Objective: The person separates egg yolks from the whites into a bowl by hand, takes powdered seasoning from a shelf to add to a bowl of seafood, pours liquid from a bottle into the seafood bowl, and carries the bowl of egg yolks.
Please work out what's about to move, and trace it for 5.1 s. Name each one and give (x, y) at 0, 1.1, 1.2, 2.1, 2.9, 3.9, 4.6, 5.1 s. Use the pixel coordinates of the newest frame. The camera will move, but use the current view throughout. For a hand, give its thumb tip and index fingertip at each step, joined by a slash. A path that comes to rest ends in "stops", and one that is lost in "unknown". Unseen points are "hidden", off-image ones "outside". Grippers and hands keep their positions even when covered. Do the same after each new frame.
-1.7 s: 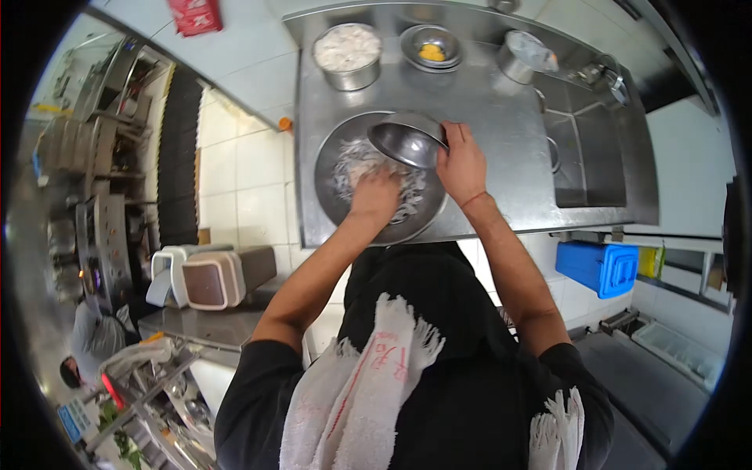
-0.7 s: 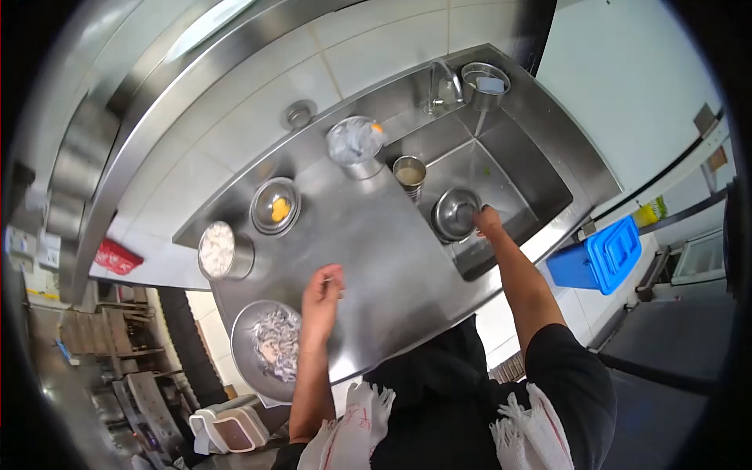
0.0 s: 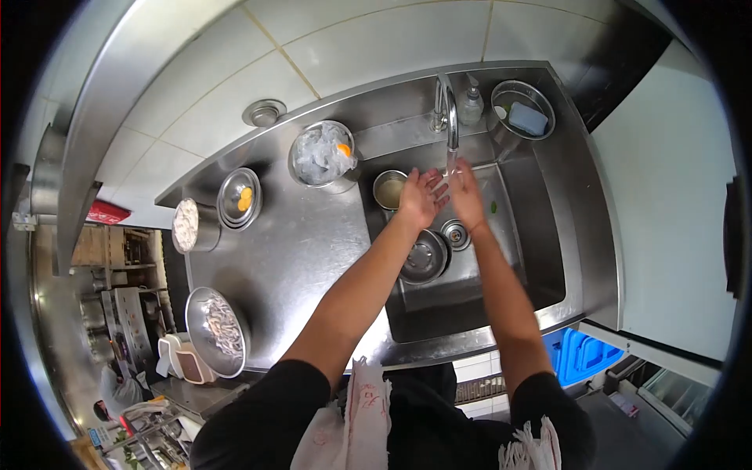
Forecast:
left hand: (417, 169)/(440, 174) (334, 344)/(332, 347) (318, 381)/(318, 383) outside outside outside outside outside
right hand: (446, 173)/(453, 159) (468, 147)/(459, 147) (472, 180)/(470, 176) (322, 417)/(307, 415) outside (303, 469)/(302, 466) (292, 468)/(292, 463) outside

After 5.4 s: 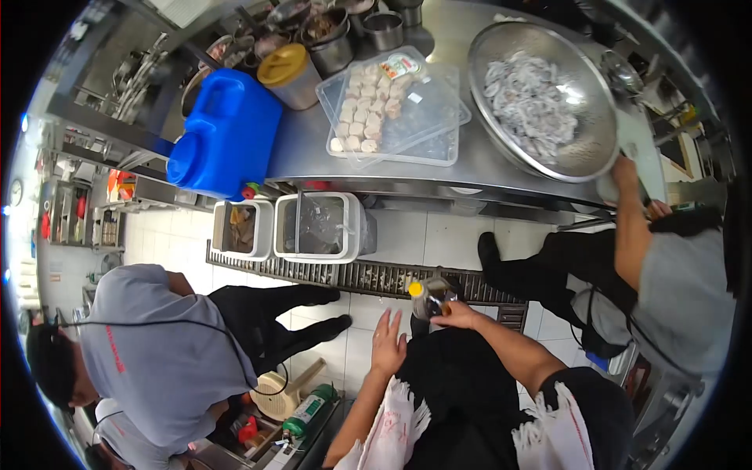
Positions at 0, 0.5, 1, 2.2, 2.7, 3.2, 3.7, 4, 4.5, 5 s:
clear bottle of amber liquid: (432, 298) (518, 395) (582, 440) (677, 396) (692, 392) hidden (697, 384) (700, 377) (704, 367) (700, 373)
yellow bottle cap: (415, 289) (499, 387) (582, 422) (685, 369) (700, 371) (697, 353) (614, 354) (606, 362) (593, 374) (592, 378)
left hand: (403, 337)/(400, 315) (492, 399)/(510, 389) (574, 427)/(587, 420) (683, 372)/(686, 366) (696, 378)/(701, 371) (696, 360)/(697, 351) (619, 354)/(611, 357) (584, 381)/(577, 386) (598, 372)/(591, 374) (592, 378)/(585, 380)
right hand: (433, 321)/(448, 317) (506, 412)/(522, 404) (571, 448)/(571, 442) (673, 396)/(669, 402) (690, 393)/(684, 395) unknown

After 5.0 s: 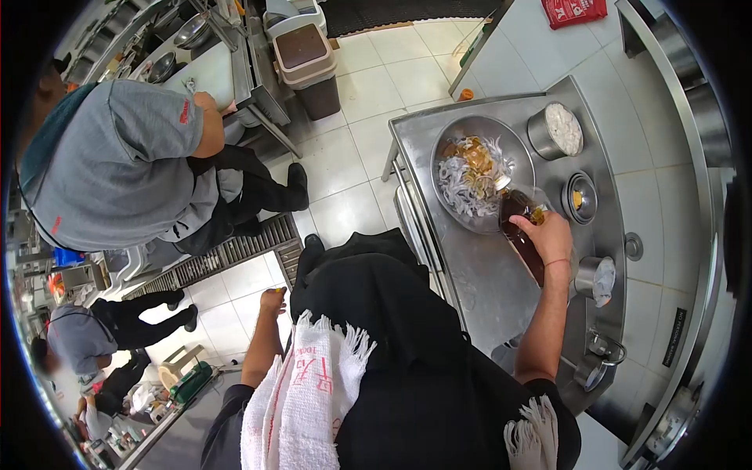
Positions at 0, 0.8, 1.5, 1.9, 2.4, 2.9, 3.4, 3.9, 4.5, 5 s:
clear bottle of amber liquid: (528, 229) (536, 232) (508, 257) (490, 275) (288, 311) (155, 325) (125, 308) (103, 282) (109, 248) (124, 246)
yellow bottle cap: (275, 288) (278, 296) hidden hidden (214, 333) (147, 338) (121, 323) (99, 289) (100, 260) (115, 250)
left hand: (288, 289)/(283, 293) (284, 293)/(280, 299) (269, 309)/(269, 317) (260, 352)/(261, 356) (212, 335)/(221, 335) (144, 332)/(152, 340) (124, 321)/(116, 318) (101, 295)/(95, 281) (100, 258)/(103, 256) (115, 260)/(115, 250)
right hand: (513, 219)/(539, 224) (524, 217)/(547, 226) (496, 236)/(525, 242) (498, 238)/(518, 250) (285, 314)/(300, 310) (161, 334)/(167, 315) (130, 317)/(135, 300) (107, 295)/(113, 282) (106, 263)/(115, 254) (127, 257)/(137, 251)

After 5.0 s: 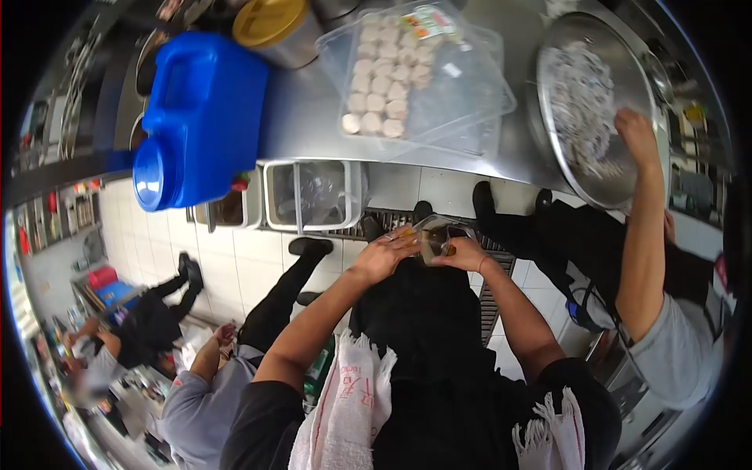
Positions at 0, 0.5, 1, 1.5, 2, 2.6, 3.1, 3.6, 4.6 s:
clear bottle of amber liquid: (438, 239) (418, 201) hidden hidden hidden hidden hidden hidden hidden
left hand: (401, 255)/(419, 242) (356, 281)/(348, 270) (359, 293)/(351, 288) (353, 235)/(345, 236) (384, 258)/(388, 251) (553, 322)/(549, 314) (601, 356)/(598, 350) (633, 320)/(629, 313) (616, 315)/(611, 309)
right hand: (434, 260)/(447, 251) (412, 173)/(413, 182) (418, 208)/(423, 208) (487, 275)/(487, 276) (481, 348)/(478, 349) (479, 389)/(472, 391) (530, 376)/(533, 374) (647, 348)/(646, 346) (662, 351)/(659, 354)

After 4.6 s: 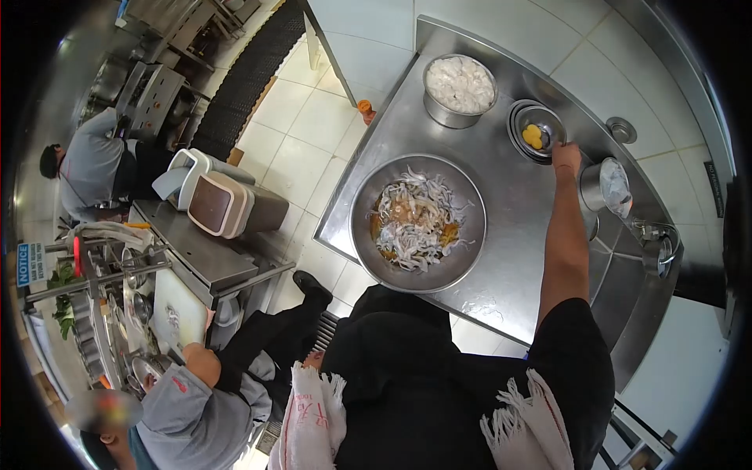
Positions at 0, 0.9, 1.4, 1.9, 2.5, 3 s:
small steel bowl of egg yolks: (539, 130) (403, 225) (323, 434) (320, 461) (261, 464) (240, 468)
left hand: (326, 350)/(322, 349) (328, 356)/(330, 352) (318, 455)/(317, 437) outside/(322, 461) (381, 453)/(386, 449) outside/(319, 469)
right hand: (558, 142)/(566, 144) (438, 230)/(444, 234) (313, 428)/(311, 425) (314, 467)/(315, 461) (257, 467)/(257, 463) outside/(240, 469)

